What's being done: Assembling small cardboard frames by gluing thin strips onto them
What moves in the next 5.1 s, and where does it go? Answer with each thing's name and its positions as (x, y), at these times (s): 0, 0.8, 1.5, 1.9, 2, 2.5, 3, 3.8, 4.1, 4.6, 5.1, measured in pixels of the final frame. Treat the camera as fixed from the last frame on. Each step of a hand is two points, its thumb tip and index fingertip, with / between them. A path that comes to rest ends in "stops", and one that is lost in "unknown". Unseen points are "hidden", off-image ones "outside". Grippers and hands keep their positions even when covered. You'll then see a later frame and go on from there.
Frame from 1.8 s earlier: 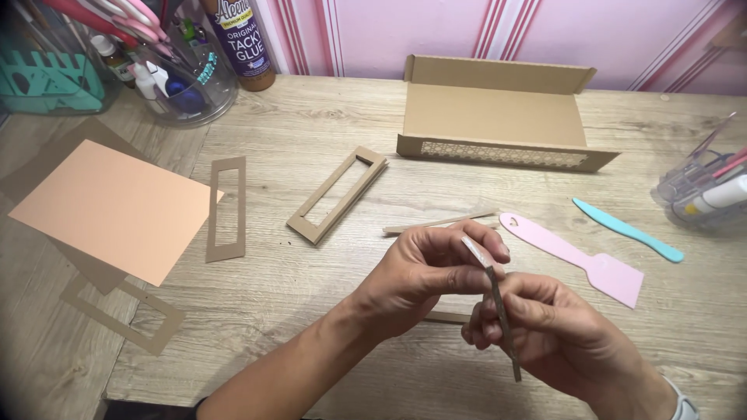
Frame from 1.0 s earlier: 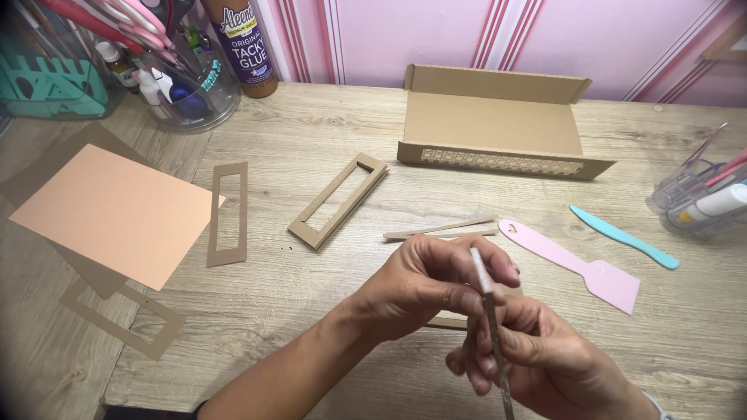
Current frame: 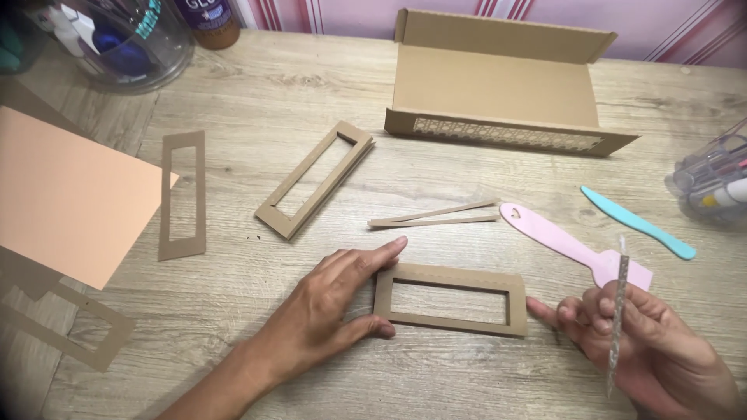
cardboard window frame: (451, 300) (465, 291) (437, 294) (431, 303) (435, 311) (435, 311) (435, 311) (421, 302) (431, 297) stops
thin glue-coated cardboard strip: (617, 315) (650, 342) (582, 315) (502, 319) (474, 377) (524, 353) (454, 350) (439, 318) (435, 293) (430, 297) (423, 297)
left hand: (395, 335)/(399, 242) (383, 303)/(402, 269) (381, 284)/(389, 251) (383, 283)/(385, 270) (409, 296)/(422, 270) (471, 390)/(474, 310) (421, 366)/(462, 294) (360, 334)/(380, 257) (380, 334)/(383, 284) (378, 329)/(377, 307) (377, 327)/(373, 310)
right hand: (624, 309)/(608, 321) (646, 366)/(625, 369) (589, 327)/(572, 320) (524, 322)/(523, 318) (519, 349)/(508, 332) (502, 371)/(517, 370) (482, 370)/(474, 350) (478, 309)/(467, 309) (472, 302)/(462, 296) (462, 300)/(454, 295) (457, 302)/(450, 295)

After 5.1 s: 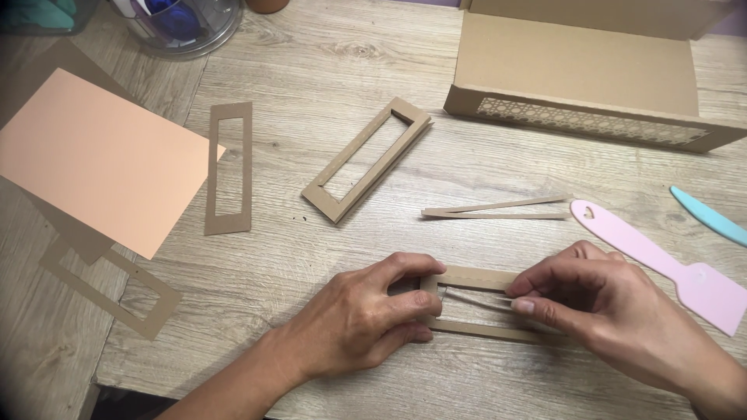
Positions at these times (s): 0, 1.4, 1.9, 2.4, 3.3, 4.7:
right hand: (517, 308)/(507, 299) (520, 304)/(509, 296) (517, 306)/(507, 296) (513, 306)/(504, 297) (503, 305)/(495, 296) (537, 304)/(542, 302)

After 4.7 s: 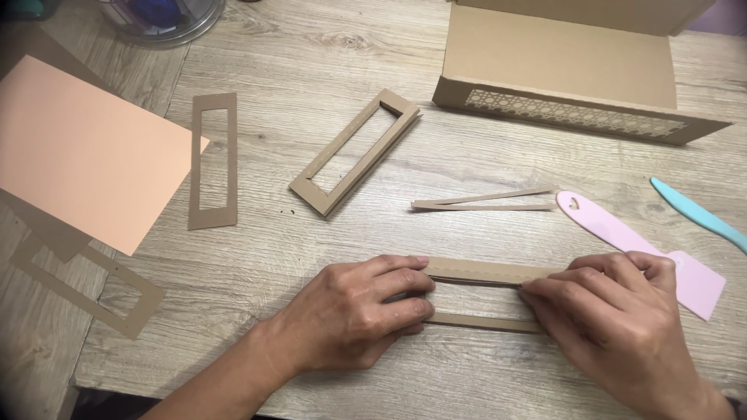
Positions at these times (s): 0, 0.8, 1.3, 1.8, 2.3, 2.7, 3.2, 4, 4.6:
cardboard window frame: (481, 294) (487, 291) (490, 293) (491, 290) (491, 291) (489, 290) (490, 288) (486, 282) (482, 274)
thin curved cardboard strip: (488, 196) (488, 196) (488, 196) (488, 196) (488, 196) (488, 196) (488, 196) (488, 196) (452, 193)
left hand: (419, 314)/(427, 311) (426, 319)/(433, 304) (426, 320)/(435, 306) (422, 315)/(431, 308) (426, 321)/(438, 305) (423, 318)/(430, 310) (426, 322)/(436, 306) (417, 319)/(433, 308) (468, 353)/(454, 332)
right hand: (527, 294)/(532, 293) (526, 291)/(545, 290) (541, 288)/(537, 270) (520, 359)/(551, 299) (484, 371)/(487, 296) (483, 363)/(500, 285) (495, 349)/(546, 283) (497, 315)/(479, 307) (477, 361)/(487, 339)

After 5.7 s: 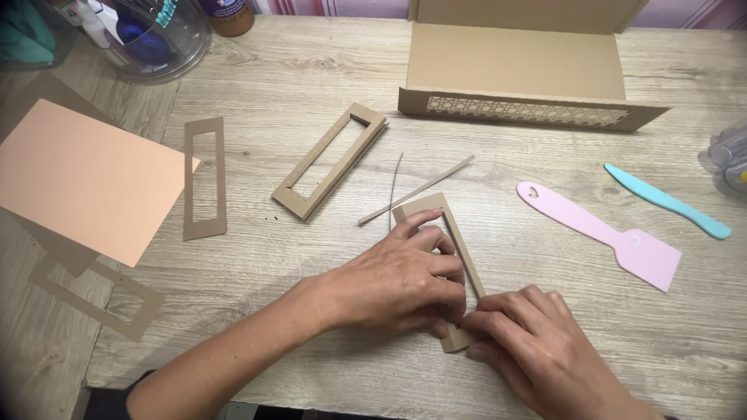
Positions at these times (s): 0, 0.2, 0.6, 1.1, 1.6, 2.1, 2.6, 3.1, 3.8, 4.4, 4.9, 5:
cardboard window frame: (445, 271) (445, 270) (445, 272) (443, 273) (467, 293) (467, 300) (464, 301) (460, 302) (461, 312) (452, 313) (443, 312) (441, 311)
thin curved cardboard strip: (392, 196) (392, 196) (392, 196) (392, 196) (392, 196) (392, 196) (392, 196) (392, 196) (392, 196) (392, 196) (361, 206) (348, 208)
left hand: (451, 334)/(451, 312) (452, 338)/(453, 314) (449, 323)/(452, 319) (449, 327)/(453, 319) (455, 321)/(455, 310) (469, 325)/(469, 312) (444, 307)/(444, 271) (408, 327)/(411, 272) (399, 299)/(414, 282) (424, 295)/(428, 292) (398, 340)/(395, 286) (395, 338)/(393, 281)
right hand: (470, 345)/(463, 321) (468, 344)/(467, 327) (467, 348)/(463, 328) (469, 349)/(463, 330) (488, 352)/(500, 332) (504, 332)/(504, 321) (517, 332)/(511, 313) (525, 331)/(536, 279) (548, 321)/(534, 293) (453, 303)/(454, 294) (453, 305)/(456, 298) (438, 304)/(443, 298)

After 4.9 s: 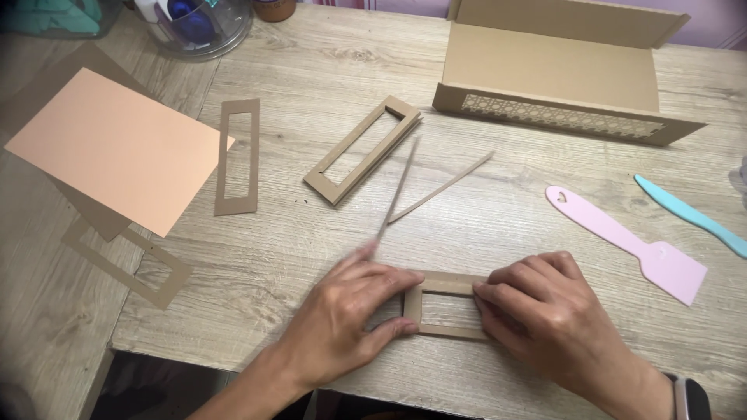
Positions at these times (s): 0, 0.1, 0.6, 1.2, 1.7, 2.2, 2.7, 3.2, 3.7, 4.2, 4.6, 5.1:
thin curved cardboard strip: (396, 196) (383, 197) (379, 202) stops
left hand: (420, 331)/(421, 277) (417, 329)/(420, 272) (421, 333)/(424, 297) (424, 331)/(418, 276) (419, 299)/(418, 281) (420, 294)/(419, 284) (439, 293)/(435, 279) (436, 295)/(432, 283) (432, 288)/(428, 285) (502, 292)/(508, 282) (524, 284)/(515, 282) (531, 294)/(514, 282)
right hand: (477, 301)/(481, 294) (463, 299)/(468, 293) (428, 290)/(437, 286) (427, 294)/(434, 285) (422, 291)/(431, 287) (469, 299)/(467, 284) (443, 288)/(450, 288) (461, 296)/(462, 287) (521, 318)/(515, 272) (537, 351)/(555, 282) (536, 351)/(556, 284) (535, 351)/(562, 279)

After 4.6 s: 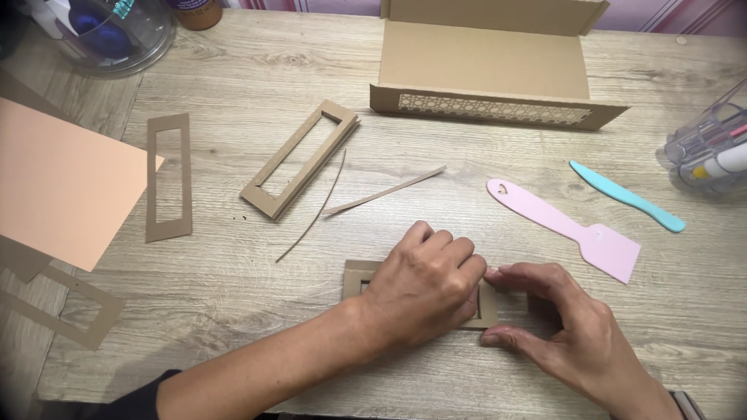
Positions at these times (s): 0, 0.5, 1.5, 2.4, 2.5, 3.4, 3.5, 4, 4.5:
left hand: (471, 280)/(462, 278) (478, 289)/(461, 278) (476, 311)/(456, 281) (469, 284)/(464, 279) (471, 280)/(460, 280) (427, 277)/(441, 260) (391, 283)/(400, 263) (374, 280)/(377, 283) (384, 272)/(372, 283)
right hand: (488, 345)/(501, 276) (487, 345)/(506, 271) (486, 345)/(504, 268) (486, 346)/(504, 270) (486, 345)/(503, 269) (486, 349)/(493, 275) (496, 351)/(495, 272) (392, 282)/(413, 285) (474, 288)/(467, 271)

